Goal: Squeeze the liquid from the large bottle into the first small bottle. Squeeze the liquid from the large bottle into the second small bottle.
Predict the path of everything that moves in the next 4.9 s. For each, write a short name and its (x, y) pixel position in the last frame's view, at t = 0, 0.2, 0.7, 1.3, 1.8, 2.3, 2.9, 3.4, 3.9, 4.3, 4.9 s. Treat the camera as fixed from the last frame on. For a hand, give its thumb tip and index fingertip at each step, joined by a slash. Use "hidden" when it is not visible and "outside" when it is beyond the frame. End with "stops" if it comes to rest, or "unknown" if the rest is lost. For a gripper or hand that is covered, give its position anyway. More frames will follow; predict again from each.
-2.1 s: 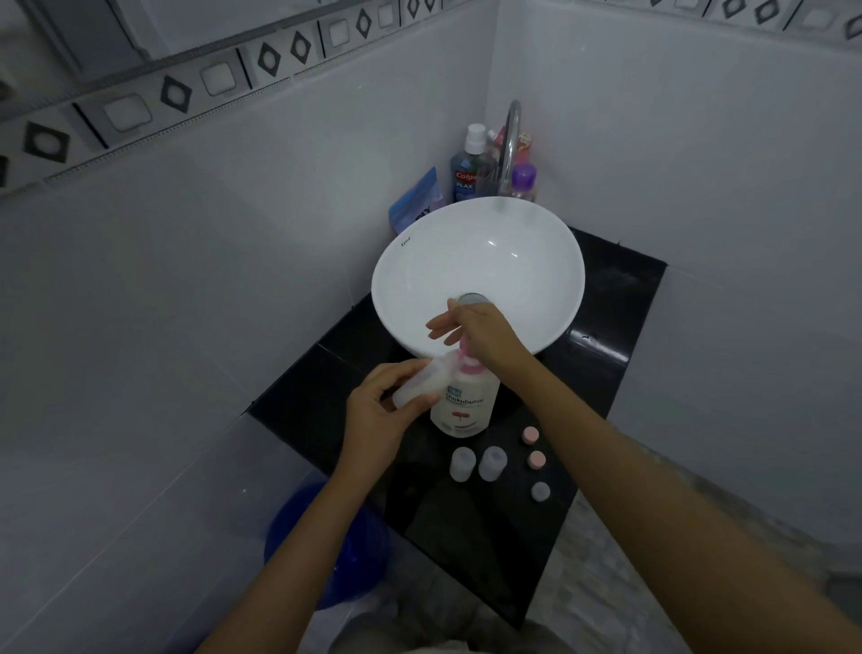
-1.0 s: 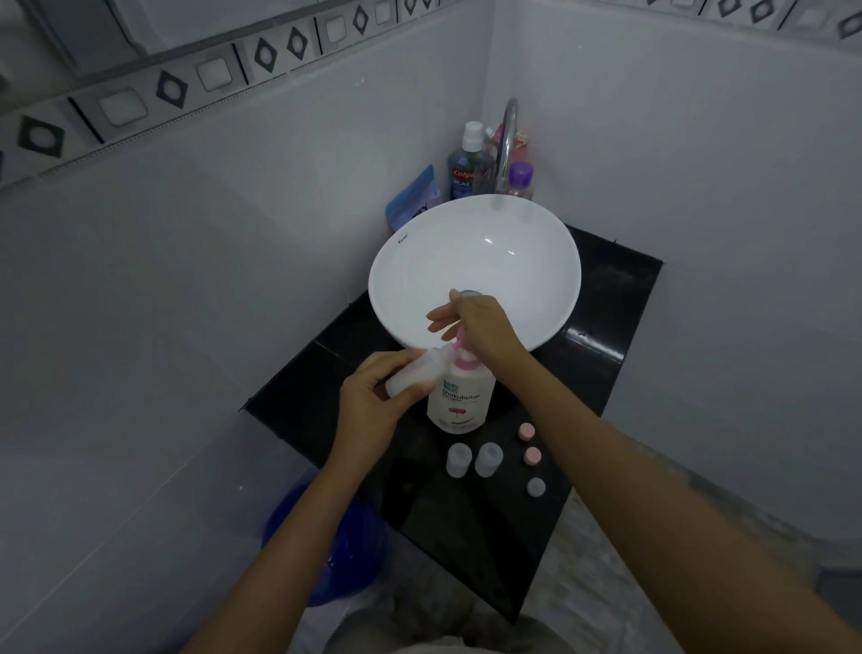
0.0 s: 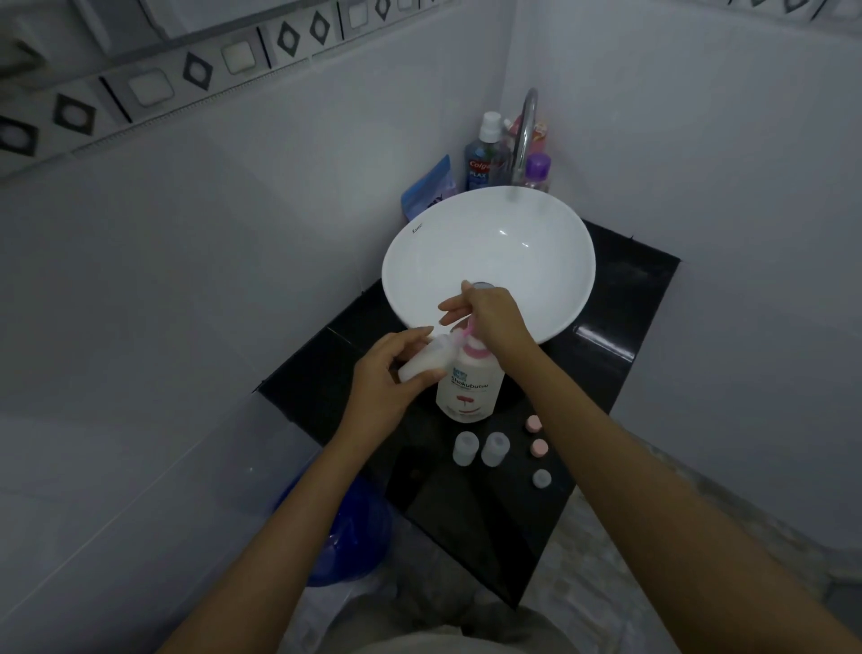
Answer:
small translucent bottle: (431, 357) (432, 355) (427, 404) (428, 442) stops
small translucent bottle: (465, 449) (465, 449) (465, 449) (465, 449) (463, 447) (428, 358) (429, 353) (429, 349) stops
left hand: (439, 370)/(430, 327) (445, 367)/(437, 332) (436, 419)/(434, 390) (444, 463)/(433, 423) (474, 451)/(463, 429) (447, 361)/(435, 343) (449, 356)/(437, 326) stops

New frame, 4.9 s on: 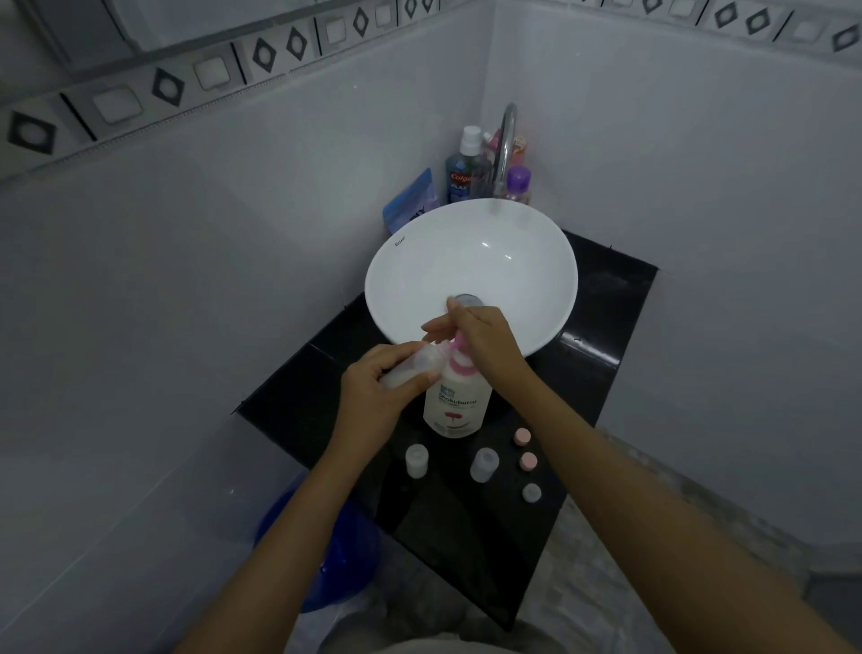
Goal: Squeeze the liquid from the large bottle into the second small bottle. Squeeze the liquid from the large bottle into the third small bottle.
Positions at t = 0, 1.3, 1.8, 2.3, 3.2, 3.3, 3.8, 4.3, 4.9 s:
small translucent bottle: (415, 365) (417, 370) (415, 366) (422, 368) (454, 462) (453, 463) (451, 464) stops
small translucent bottle: (483, 465) (483, 465) (483, 465) (483, 465) (483, 465) (483, 465) (485, 466) (468, 431) (420, 374)
left hand: (433, 373)/(424, 342) (434, 377)/(424, 347) (433, 374)/(423, 343) (438, 378)/(426, 341) (463, 469)/(462, 441) (464, 469)/(461, 442) (489, 479)/(475, 431) (479, 442)/(470, 416) (440, 375)/(430, 347)

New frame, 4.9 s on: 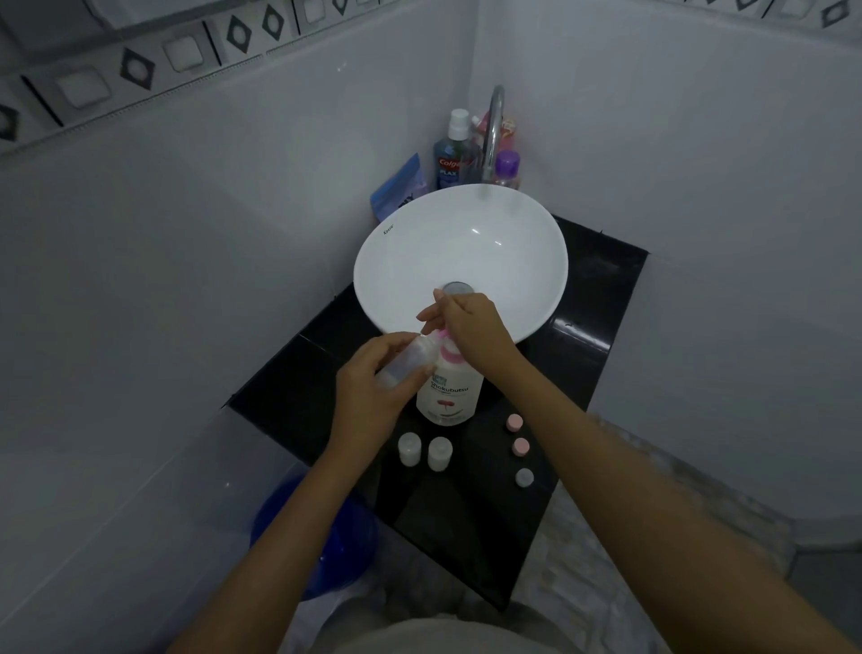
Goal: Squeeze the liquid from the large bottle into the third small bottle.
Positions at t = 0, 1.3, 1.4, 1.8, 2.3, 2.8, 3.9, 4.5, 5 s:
small translucent bottle: (408, 361) (405, 360) (403, 356) (405, 357) (406, 359) (407, 357) (406, 357) (386, 352) (384, 415)
left hand: (429, 362)/(418, 334) (427, 365)/(418, 334) (425, 362)/(416, 331) (425, 363)/(416, 332) (426, 364)/(415, 332) (426, 364)/(417, 332) (426, 364)/(416, 330) (404, 354)/(400, 327) (392, 409)/(395, 376)
right hand: (440, 291)/(419, 319) (437, 295)/(417, 322) (439, 289)/(417, 316) (434, 293)/(415, 322) (435, 297)/(415, 324) (436, 296)/(416, 323) (434, 294)/(416, 320) (437, 286)/(426, 294) (537, 347)/(534, 360)

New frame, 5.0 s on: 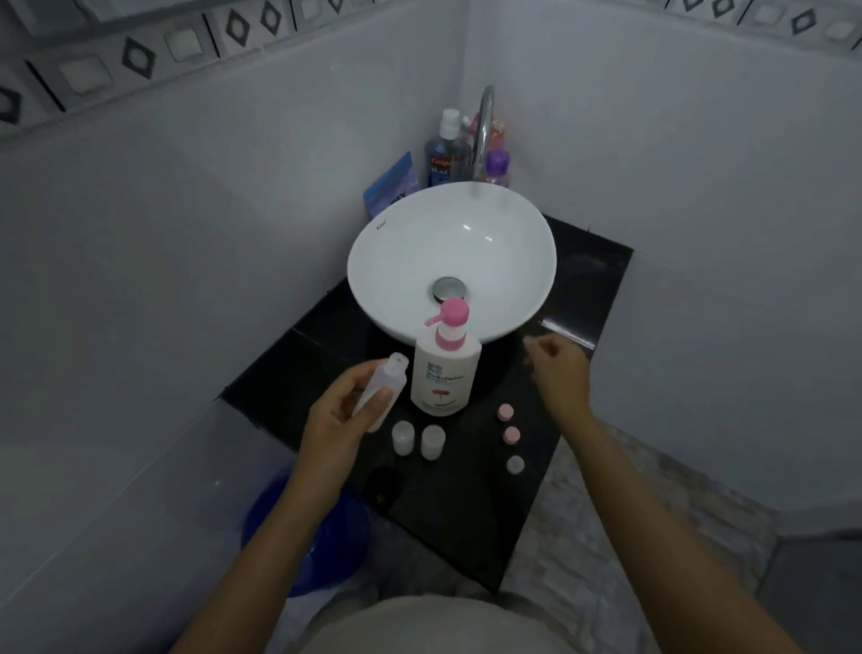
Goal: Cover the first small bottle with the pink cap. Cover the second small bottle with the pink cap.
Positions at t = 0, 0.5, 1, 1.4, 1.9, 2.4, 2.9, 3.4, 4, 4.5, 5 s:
small translucent bottle: (432, 442) (432, 442) (432, 442) (432, 442) (432, 442) (432, 442) (432, 442) (432, 442) (432, 442) (432, 437) (403, 412)
small translucent bottle: (381, 391) (430, 439) (424, 436) (437, 437) (435, 440) (429, 437) (435, 437) (434, 438) (471, 448) stops
small pink cap: (505, 413) (497, 411) (485, 409) (480, 413) (480, 418) (478, 416) (481, 417) (482, 413) (476, 431) stops
left hand: (388, 391)/(390, 360) (422, 437)/(425, 410) (422, 435)/(424, 415) (435, 433)/(437, 413) (435, 432)/(437, 409) (432, 432)/(435, 410) (438, 433)/(442, 414) (439, 433)/(439, 411) (445, 449)/(437, 409) (442, 439)/(436, 415) (408, 422)/(403, 387)
right hand: (527, 336)/(524, 349) (498, 412)/(510, 405) (482, 413)/(477, 399) (486, 427)/(472, 398) (477, 399)/(477, 419) (473, 421)/(467, 403) (481, 407)/(473, 407) (479, 415)/(469, 411) (475, 431)/(472, 415) (498, 421)/(513, 398) (503, 435)/(512, 422)

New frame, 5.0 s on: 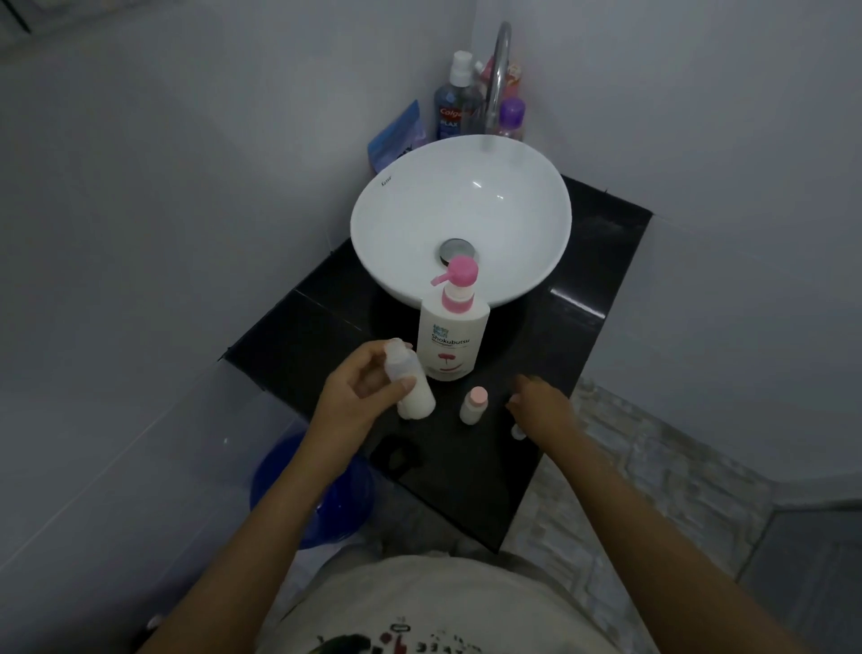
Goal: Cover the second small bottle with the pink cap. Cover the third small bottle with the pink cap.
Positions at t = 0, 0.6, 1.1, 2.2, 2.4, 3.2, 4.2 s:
small translucent bottle: (407, 373) (431, 395) (433, 403) (431, 401) (431, 397) (433, 395) (430, 408)
small pink cap: hidden (486, 373) (486, 391) (481, 390) (484, 388) (484, 382) (435, 396)
left hand: (412, 384)/(407, 348) (439, 395)/(442, 372) (446, 402)/(451, 379) (447, 403)/(449, 380) (445, 400)/(449, 378) (447, 401)/(449, 376) (402, 423)/(389, 380)
right hand: (509, 400)/(518, 388) (492, 383)/(481, 358) (488, 366)/(481, 398) (480, 381)/(476, 391) (478, 394)/(473, 379) (483, 375)/(472, 378) (440, 400)/(432, 369)

